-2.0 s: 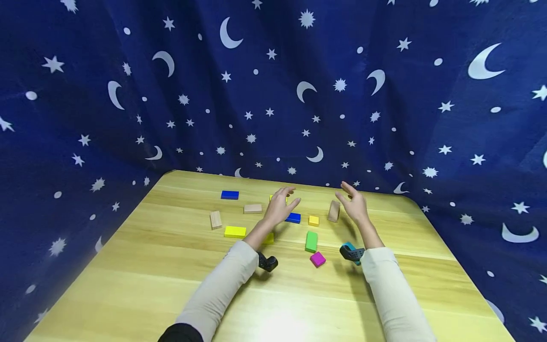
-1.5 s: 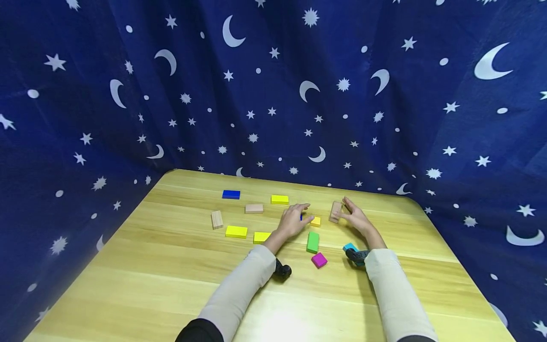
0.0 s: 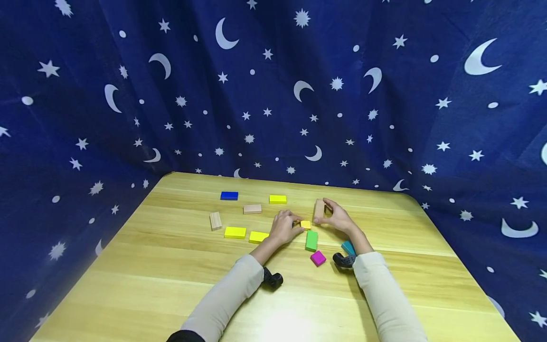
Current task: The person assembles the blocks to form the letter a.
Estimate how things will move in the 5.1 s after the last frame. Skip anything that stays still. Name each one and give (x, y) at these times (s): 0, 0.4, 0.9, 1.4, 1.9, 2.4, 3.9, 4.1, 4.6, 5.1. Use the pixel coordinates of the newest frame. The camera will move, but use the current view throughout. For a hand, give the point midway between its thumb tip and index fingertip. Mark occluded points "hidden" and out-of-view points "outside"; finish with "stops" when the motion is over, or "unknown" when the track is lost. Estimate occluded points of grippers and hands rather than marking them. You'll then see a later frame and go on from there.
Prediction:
plain wooden block: (319, 210) (309, 213) (305, 214) stops
green block: (311, 240) (311, 240) (311, 240) (311, 240) (311, 240) (311, 240) (304, 252) (304, 252) (304, 248) (306, 243)
left hand: (310, 226) (305, 230) (305, 231) (306, 230) (308, 230) (308, 229) (307, 255) (307, 252) (309, 249) (311, 246)
right hand: (326, 210) (316, 212) (312, 214) (312, 213) (312, 213) (314, 212) (313, 219) (313, 221) stops

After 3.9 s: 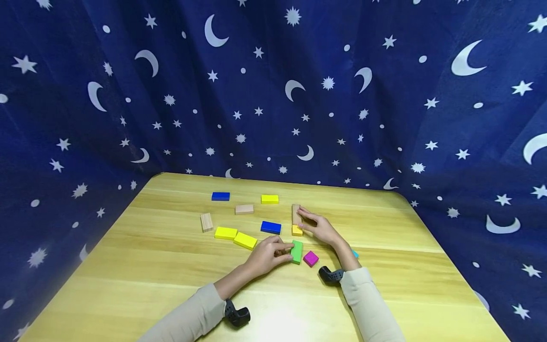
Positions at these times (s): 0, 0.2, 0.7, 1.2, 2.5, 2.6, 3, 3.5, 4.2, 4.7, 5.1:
blue block: (271, 227) (271, 227) (271, 227) (271, 227) (271, 227) (271, 227) (271, 227) (271, 228) (273, 231) (280, 234) (281, 234)
left hand: (300, 255) (300, 252) (302, 249) (303, 245) (301, 245) (299, 241) (279, 223) (273, 225) (275, 231) (282, 234) (283, 234)
right hand: (305, 219) (305, 221) (304, 224) (304, 224) (303, 229) (303, 230) (302, 230) (301, 232) stops

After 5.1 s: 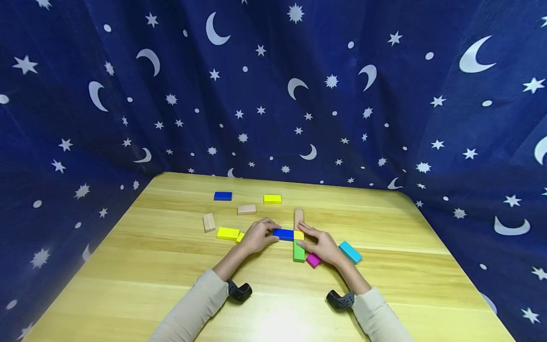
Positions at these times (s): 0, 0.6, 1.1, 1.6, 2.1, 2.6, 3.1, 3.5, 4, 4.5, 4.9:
yellow block: (272, 199) (272, 199) (272, 199) (272, 199) (272, 199) (272, 199) (273, 199) (273, 200) (281, 205) (284, 212) (286, 212)
left hand: (286, 235) (286, 234) (286, 234) (287, 233) (280, 205) (277, 189) (276, 197) (275, 199) (284, 206) (287, 212) (289, 211)

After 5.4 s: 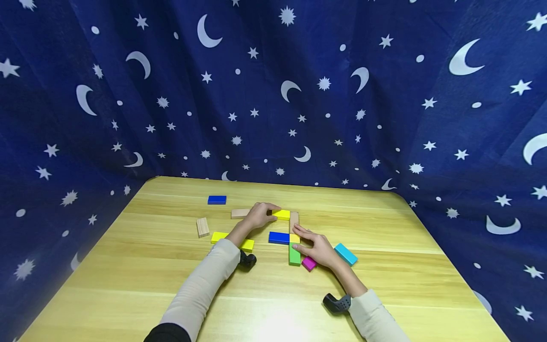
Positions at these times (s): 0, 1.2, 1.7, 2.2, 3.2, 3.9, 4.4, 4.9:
plain wooden block: (239, 214) (240, 214) (247, 210) (261, 210) stops
left hand: (285, 214) (246, 208) (253, 212) (267, 211) (270, 214) (271, 213) (256, 206) (227, 188)

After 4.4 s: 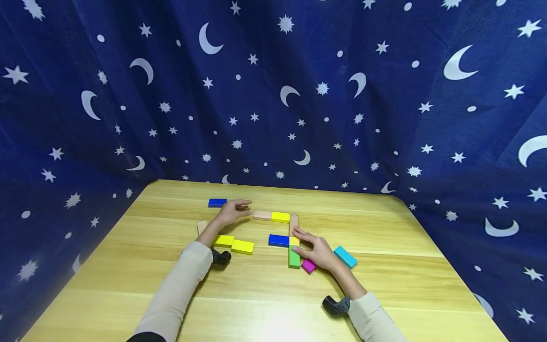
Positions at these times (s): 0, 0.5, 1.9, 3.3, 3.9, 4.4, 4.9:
blue block: (217, 202) (217, 202) (228, 207) (258, 238) stops
left hand: (256, 208) (227, 191) (230, 207) (261, 240) (263, 241) (263, 237) (252, 234)

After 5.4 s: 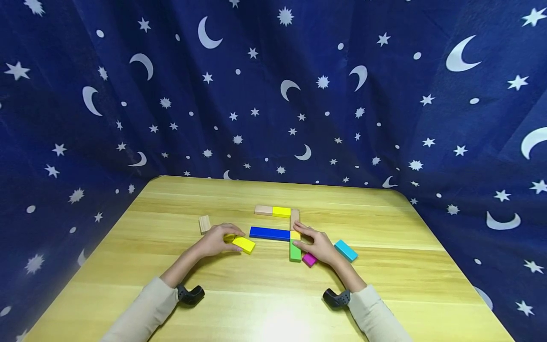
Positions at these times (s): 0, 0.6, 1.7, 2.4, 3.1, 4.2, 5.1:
yellow block: (244, 244) (238, 244) (229, 238) (229, 239) (239, 242) hidden (243, 243)
yellow block: (221, 235) (221, 235) hidden hidden (198, 234) (202, 238) (202, 238)
left hand: (248, 245) (241, 246) (234, 244) (234, 242) (246, 245) unknown

